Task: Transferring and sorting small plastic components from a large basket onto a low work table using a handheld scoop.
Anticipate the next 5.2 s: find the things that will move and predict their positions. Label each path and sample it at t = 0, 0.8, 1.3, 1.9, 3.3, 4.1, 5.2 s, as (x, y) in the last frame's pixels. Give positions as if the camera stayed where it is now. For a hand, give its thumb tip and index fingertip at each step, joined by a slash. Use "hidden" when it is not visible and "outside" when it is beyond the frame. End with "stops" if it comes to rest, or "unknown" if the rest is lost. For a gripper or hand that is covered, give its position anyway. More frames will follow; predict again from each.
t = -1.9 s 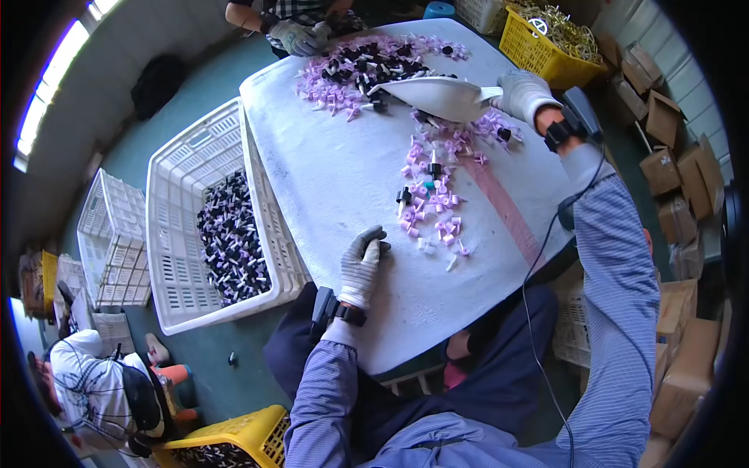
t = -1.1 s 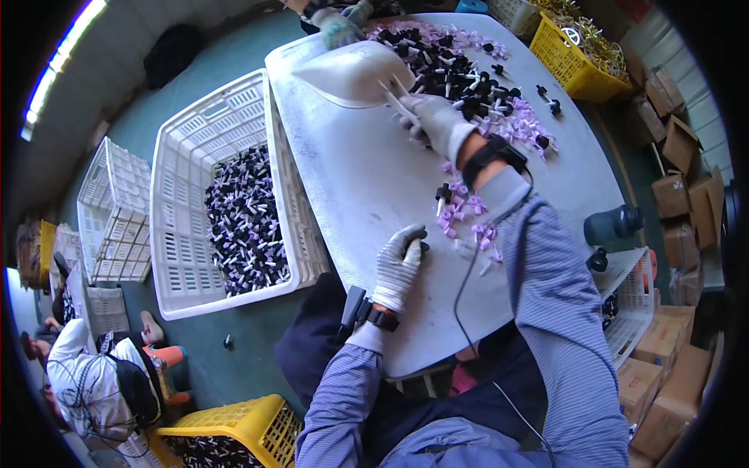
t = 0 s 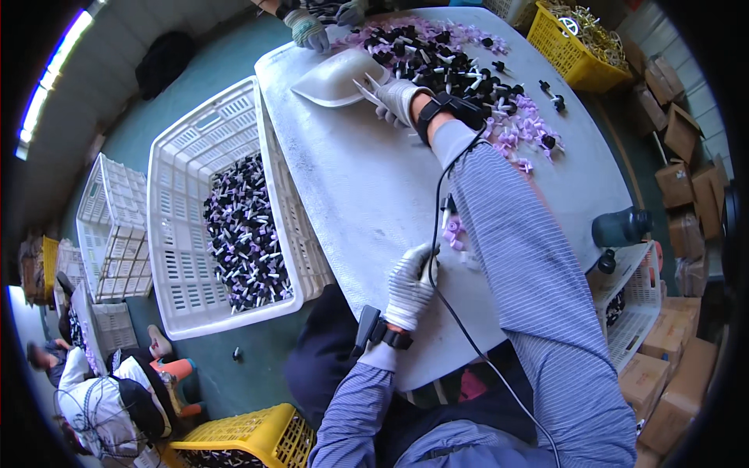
white plastic scoop: (341, 78) (474, 165) (526, 193) (550, 211) (503, 245) (551, 203) (416, 222)
yellow basket of black-and-white parts: (243, 443) (243, 443) (243, 443) (243, 443) (243, 443) (243, 443) outside
small pile of purple plastic parts: (454, 228) (454, 228) (454, 228) (501, 237) (549, 218) stops
left hand: (432, 261)/(433, 248) (419, 275)/(421, 261) (438, 234)/(408, 213) (484, 201)/(468, 186) (374, 334)/(371, 311) (257, 418)/(252, 405) (297, 462)/(283, 464)
right hand: (371, 86)/(372, 102) (524, 184)/(528, 203) (571, 225)/(564, 234) (588, 257)/(579, 261) (518, 308)/(518, 299) (559, 261)/(556, 253) (470, 274)/(464, 260)

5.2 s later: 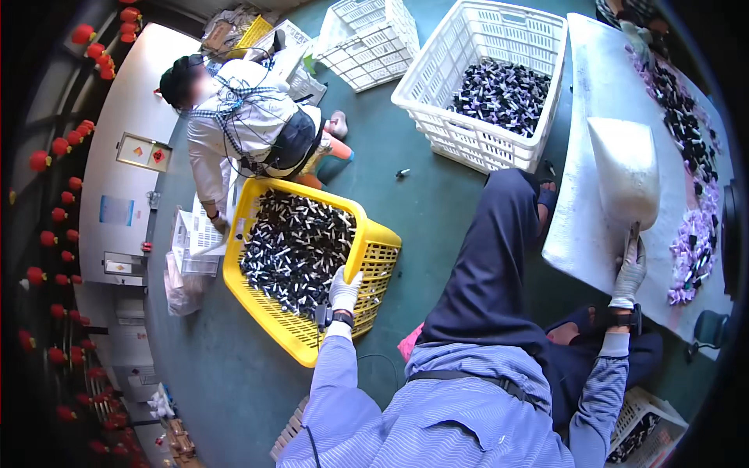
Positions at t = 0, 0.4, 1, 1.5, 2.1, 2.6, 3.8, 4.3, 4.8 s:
white plastic scoop: (626, 172) (615, 172) (613, 169) (626, 174) (583, 133) (330, 227) (334, 251) (320, 258) (310, 241)
scoopful of black-and-white plastic parts: hidden hidden hidden hidden hidden hidden hidden (311, 247) (304, 232)
left hand: (360, 275)/(345, 267) (357, 275)/(351, 271) (355, 280)/(344, 272) (353, 285)/(343, 278) (363, 281)/(345, 272) (382, 247)/(395, 230) (337, 262)/(341, 266) (342, 258)/(341, 261) (333, 248)/(330, 249)
right hand: (632, 238)/(632, 231) (630, 231)/(630, 226) (624, 233)/(623, 226) (628, 240)/(625, 236) (611, 211)/(609, 202) (393, 240)/(378, 223) (406, 264)/(398, 252) (409, 264)/(402, 252) (340, 256)/(342, 249)

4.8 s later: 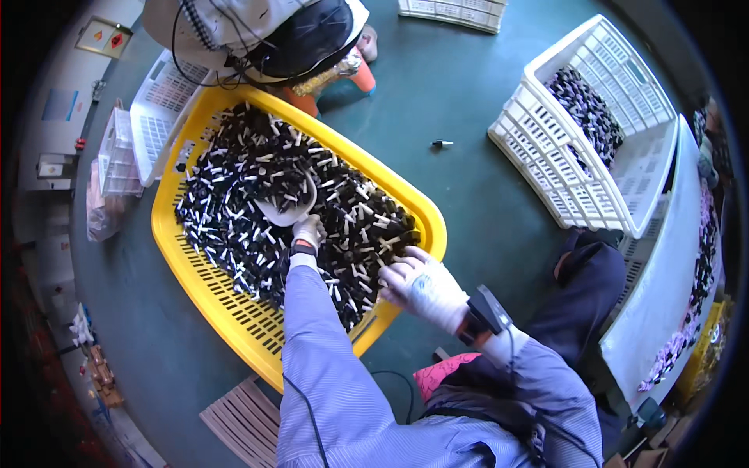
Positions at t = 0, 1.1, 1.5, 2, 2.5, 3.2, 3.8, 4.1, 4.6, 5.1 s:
white plastic scoop: (288, 199) (265, 196) (250, 197) (445, 135) (670, 208) (701, 229) (680, 135) (375, 153) (315, 316) (301, 301)
yellow basket of black-and-white parts: (290, 229) (285, 229) (273, 232) (291, 231) stops
scoopful of black-and-white plastic parts: (283, 186) (259, 184) (241, 179) (516, 131) (706, 261) (699, 288) (695, 297) hidden hidden hidden
left hand: (319, 216)/(314, 216) (295, 225)/(292, 227) (291, 246)/(285, 242) (440, 237)/(434, 232) (632, 255)/(629, 248) (680, 239)/(684, 220) (646, 186)/(639, 158) (365, 253)/(353, 253) (303, 349)/(304, 350) (289, 325)/(293, 326)
right hand: (388, 289)/(391, 277) (383, 286)/(398, 279) (391, 293)/(397, 286) (587, 330)/(579, 317) (597, 359)/(592, 353) (600, 366)/(593, 358) (605, 364)/(599, 355) (608, 356)/(607, 351) (603, 342)/(603, 335) (606, 341)/(608, 333)

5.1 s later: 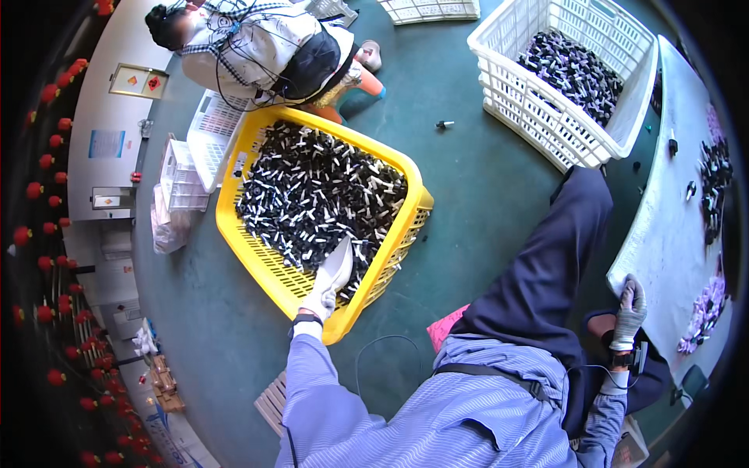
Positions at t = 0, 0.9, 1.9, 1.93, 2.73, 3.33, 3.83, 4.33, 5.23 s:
white plastic scoop: (338, 264) (332, 243) (338, 233) (339, 231) (329, 223) (306, 212) (290, 203) (293, 182) (530, 53)
scoopful of black-and-white plastic parts: hidden (320, 233) (329, 220) (330, 218) (319, 213) (296, 204) (279, 193) (284, 168) (543, 41)
left hand: (328, 284)/(332, 286) (345, 251)/(344, 253) (355, 242)/(354, 242) (352, 243)/(351, 242) (346, 243)/(345, 239) (330, 236)/(328, 236) (317, 232)/(314, 235) (321, 225)/(318, 229) (509, 126)/(497, 114)
right hand: (629, 286)/(630, 277) (638, 284)/(639, 277) (644, 290)/(648, 283) (643, 289)/(647, 282) (641, 285)/(644, 280) (638, 277)/(640, 272) (632, 271)/(633, 266) (625, 275)/(627, 267) (616, 280)/(620, 275)

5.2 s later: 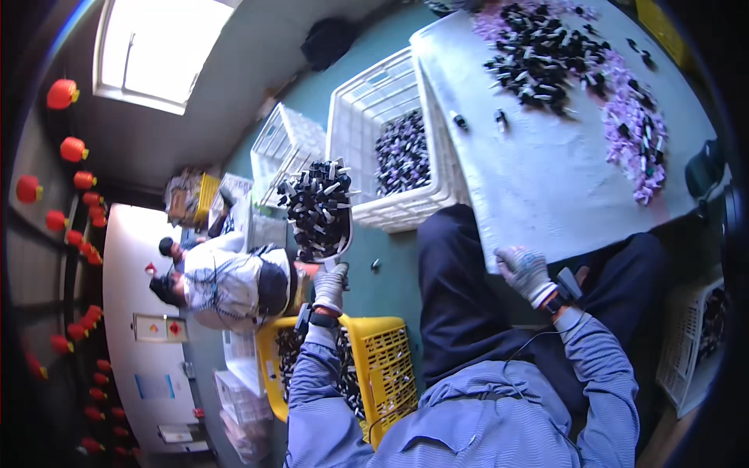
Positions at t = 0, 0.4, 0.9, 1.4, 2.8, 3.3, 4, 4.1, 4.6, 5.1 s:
white plastic scoop: (321, 219) (388, 121) (463, 55) (505, 9) (350, 399) (360, 380) (364, 365) (366, 362) (347, 359) (342, 354)
scoopful of black-and-white plastic parts: (317, 207) (390, 107) (480, 55) (539, 62) hidden hidden hidden hidden hidden hidden
scoopful of black-and-white plastic parts: hidden hidden hidden hidden hidden hidden (360, 354) (362, 351) (342, 351) (336, 349)
left hand: (344, 266)/(336, 265) (401, 176)/(394, 175) (466, 105)/(456, 99) (484, 45)/(475, 30) (353, 421)/(352, 423) (369, 397)/(367, 399) (382, 374)/(381, 375) (382, 371)/(381, 373) (364, 356)/(364, 359) (358, 351)/(358, 354)
right hand: (500, 263)/(500, 256) (488, 270)/(491, 262) (482, 268)/(485, 265) (480, 271)/(483, 266) (516, 253)/(508, 245) (524, 246)/(517, 237) (531, 239)/(530, 229) stops

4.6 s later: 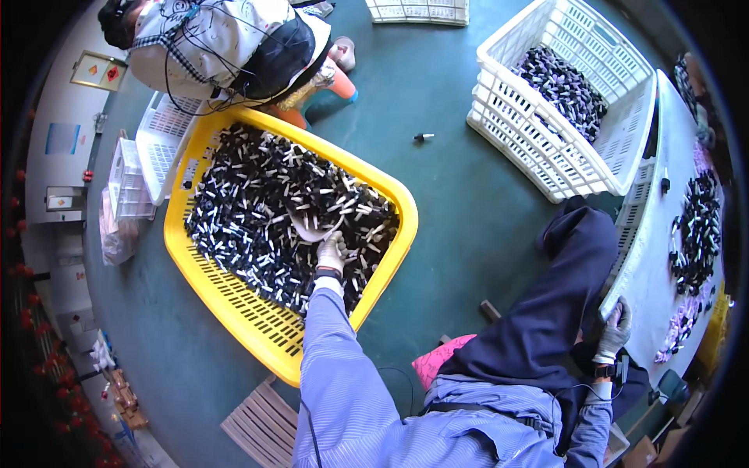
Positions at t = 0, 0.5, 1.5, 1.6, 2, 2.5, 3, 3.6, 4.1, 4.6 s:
white plastic scoop: (316, 218) (313, 207) (270, 203) (271, 204) (282, 196) (394, 128) (621, 112) (703, 204) (713, 199) hidden
scoopful of black-and-white plastic parts: (316, 204) (309, 195) (263, 187) (264, 188) (276, 177) (408, 107) (647, 114) (710, 207) (712, 211) (707, 238)
left hand: (340, 229)/(338, 232) (337, 217)/(334, 221) (305, 239)/(302, 242) (305, 242)/(302, 244) (319, 244)/(314, 244) (408, 210)/(401, 207) (590, 178)/(584, 174) (682, 222)/(680, 215) (694, 213)/(692, 198) (709, 207)/(716, 199)
right hand: (619, 307)/(622, 298) (617, 306)/(620, 298) (613, 303)/(617, 294) (612, 303)/(616, 294) (610, 306)/(614, 297) (608, 309)/(613, 301) (602, 309)/(608, 303) (597, 307)/(598, 303) (599, 311)/(598, 303) (596, 314)/(599, 303)

